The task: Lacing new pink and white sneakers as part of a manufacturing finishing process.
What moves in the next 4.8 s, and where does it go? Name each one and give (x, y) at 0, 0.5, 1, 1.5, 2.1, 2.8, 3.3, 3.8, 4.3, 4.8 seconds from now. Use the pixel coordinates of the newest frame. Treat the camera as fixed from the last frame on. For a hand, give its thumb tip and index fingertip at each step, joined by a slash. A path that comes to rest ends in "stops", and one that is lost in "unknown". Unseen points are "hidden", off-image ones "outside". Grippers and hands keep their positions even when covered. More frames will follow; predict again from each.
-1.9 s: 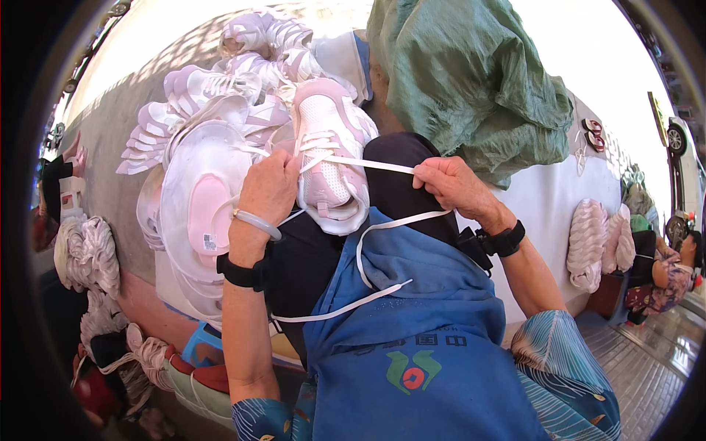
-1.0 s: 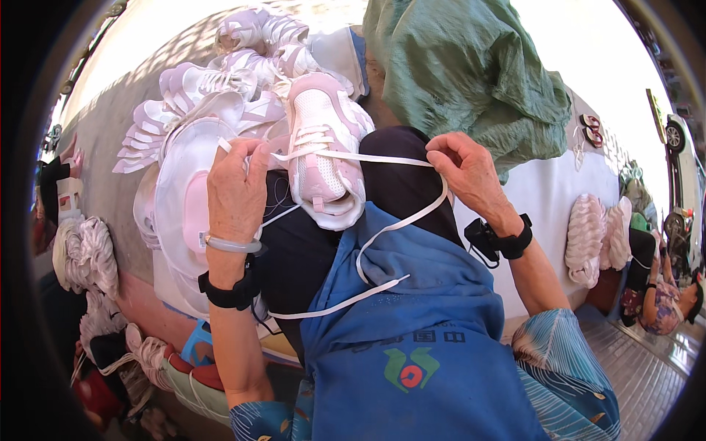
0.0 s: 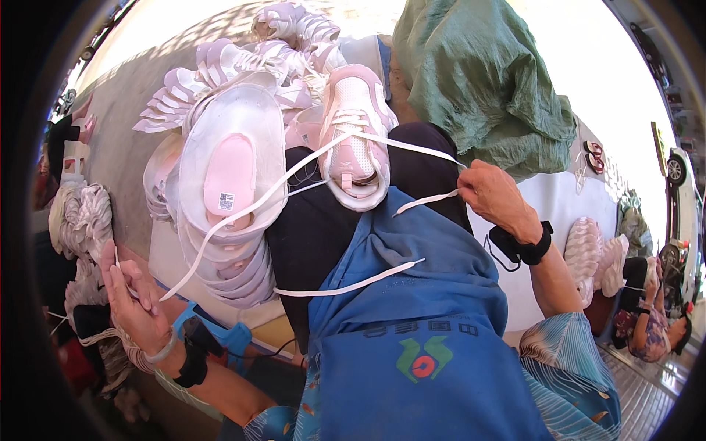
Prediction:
left hand: (116, 271)/(120, 244) (330, 162)/(331, 155) (319, 146)/(319, 146) (319, 143)/(320, 143) (320, 135)/(321, 132) (322, 134)/(324, 129) (326, 134)/(322, 129) (331, 150)/(321, 140) stops
right hand: (464, 189)/(466, 189) (411, 207)/(416, 203) (416, 210)/(420, 208) (382, 137)/(386, 141) (384, 137)/(390, 141) (379, 132)/(388, 138) (371, 139)/(377, 141) (367, 161)/(385, 149) (383, 159)/(390, 149) (378, 157)/(378, 145)

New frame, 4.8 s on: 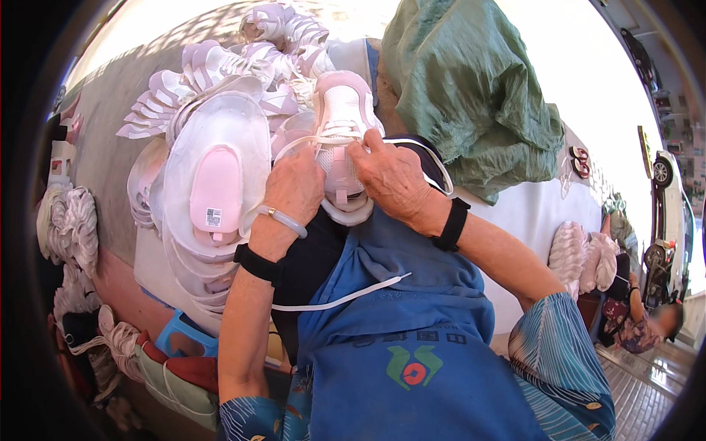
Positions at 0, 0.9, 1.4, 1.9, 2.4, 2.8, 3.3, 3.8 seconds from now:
white shoelace: (339, 136) (336, 136) (385, 139) (375, 139) (350, 146) (347, 149) (343, 143) (338, 141)
left hand: (313, 162)/(310, 151) (316, 173)/(313, 142) (307, 171)/(312, 147) (303, 168)/(306, 143) (321, 203)/(330, 188) (342, 250)/(349, 245) (318, 195)/(317, 189) (312, 168)/(313, 165)
right hand: (365, 169)/(365, 156) (339, 171)/(342, 167) (321, 149)/(330, 150) (319, 159)/(324, 160) (347, 210)/(355, 208) (364, 253)/(374, 247) (366, 184)/(370, 179) (367, 174)/(367, 174)

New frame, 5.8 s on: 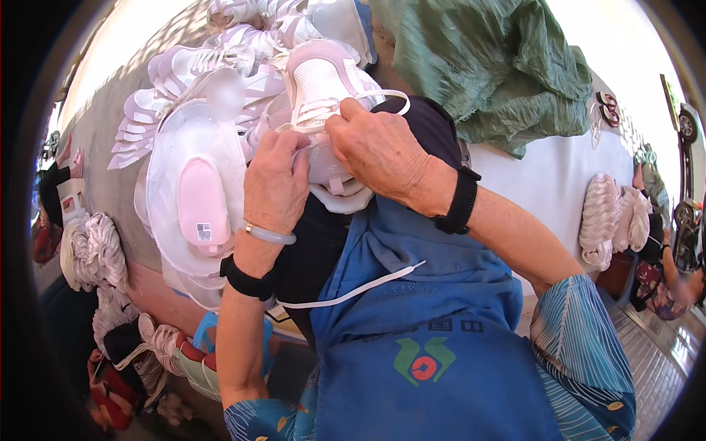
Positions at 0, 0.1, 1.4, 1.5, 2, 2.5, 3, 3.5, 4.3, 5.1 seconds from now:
pink and white sneaker upper: (329, 119) (327, 119) (315, 124) (319, 121) (324, 128) (324, 123) stops
left hand: (302, 150)/(302, 141) (302, 148)/(303, 139) (344, 167)/(346, 148) (391, 191)/(399, 176) (507, 283)/(501, 275) (303, 144)/(298, 142) (310, 137)/(305, 131) (311, 136)/(306, 132) (315, 140)/(308, 135) (308, 136)/(302, 129)
right hand: (340, 144)/(347, 134) (340, 144)/(346, 134) (373, 151)/(365, 147) (397, 126)/(379, 120) (377, 134)/(364, 130) (351, 134)/(345, 124) (352, 129)/(353, 121) (343, 141)/(348, 132) (342, 136)/(350, 131) (337, 129)/(341, 132)

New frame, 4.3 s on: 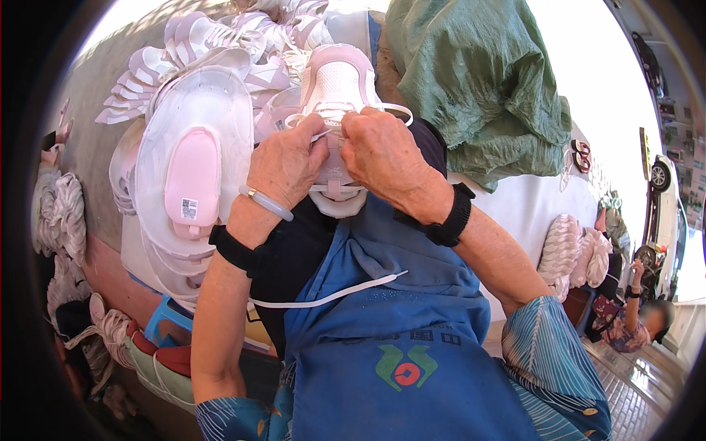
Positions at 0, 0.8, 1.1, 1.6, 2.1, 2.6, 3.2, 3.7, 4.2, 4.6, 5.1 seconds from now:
pink and white sneaker upper: (336, 123) (334, 124) (334, 122) (334, 117) (335, 120) (336, 120) (343, 118) (350, 115) (343, 121) (333, 127) (349, 126)
white shoelace: (332, 115) (327, 116) (325, 114) (321, 112) (323, 113) (322, 113) (334, 121) (343, 120) (336, 120) (334, 123) (342, 131)
left hand: (321, 140)/(315, 133) (316, 134)/(311, 126) (313, 135)/(312, 126) (311, 138)/(312, 128) (313, 138)/(311, 126) (314, 137)/(308, 129) (287, 176)/(287, 191) (251, 200)/(266, 221) (236, 149)/(258, 140) (239, 121)/(249, 131) (84, 201)/(91, 211)
right hand: (350, 141)/(357, 138) (345, 133)/(346, 137) (339, 136)/(341, 139) (338, 129)/(333, 125) (342, 134)/(338, 127) (338, 137)/(337, 130) (327, 215)/(309, 197) (304, 242)/(303, 223) (320, 254)/(317, 232) (329, 255)/(326, 245) (363, 249)/(365, 249)

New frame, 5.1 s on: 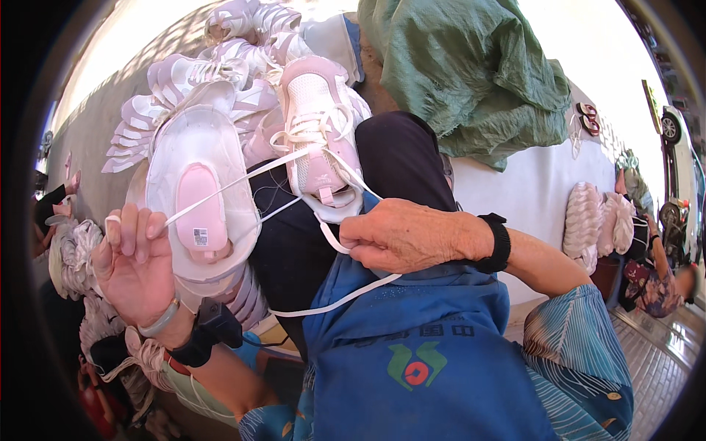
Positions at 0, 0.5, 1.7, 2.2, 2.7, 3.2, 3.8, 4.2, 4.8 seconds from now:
white shoelace: (316, 143) (325, 148) (312, 129) (321, 135) (319, 136) stops
left hand: (105, 244)/(112, 252) (85, 320)/(89, 322) (295, 144)/(290, 139) (291, 138)/(289, 141) (299, 144)/(291, 144) (282, 146)/(280, 146) (283, 143)/(284, 145) (283, 147)/(284, 148) (287, 153)/(291, 149)
right hand: (360, 250)/(365, 249) (494, 160)/(496, 162) (327, 137)/(337, 135) (352, 139)/(362, 142) (349, 158)/(361, 156) (345, 162)/(358, 158) (338, 165)/(358, 153) (340, 168)/(359, 162) (350, 173)/(358, 174)

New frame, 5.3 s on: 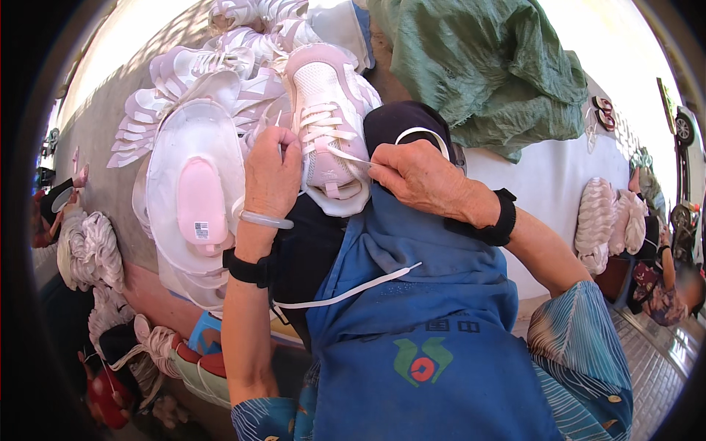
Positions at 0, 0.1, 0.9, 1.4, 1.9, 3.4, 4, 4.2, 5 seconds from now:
pink and white sneaker upper: (329, 130) (331, 129) (325, 129) (323, 117) (329, 115) (332, 117) (326, 120) (324, 119) (322, 125)
white shoelace: (324, 132) (325, 133) (314, 141) (314, 135) (317, 135) (331, 133) (320, 136) (318, 134) (313, 141)
left hand: (293, 144)/(292, 143) (296, 150)/(294, 145) (242, 170)/(240, 168) (331, 193)/(338, 190) (320, 173)/(324, 186) (314, 166)/(335, 165) (302, 171)/(329, 171) (312, 176)/(343, 173) (207, 257)/(216, 230)
right hand: (367, 177)/(380, 169) (363, 180)/(386, 164) (355, 172)/(368, 166) (347, 167)/(358, 158) (350, 179)/(360, 169) (379, 169)/(385, 161) (372, 172)/(380, 164) (378, 174)/(387, 168) (431, 171)/(434, 159)

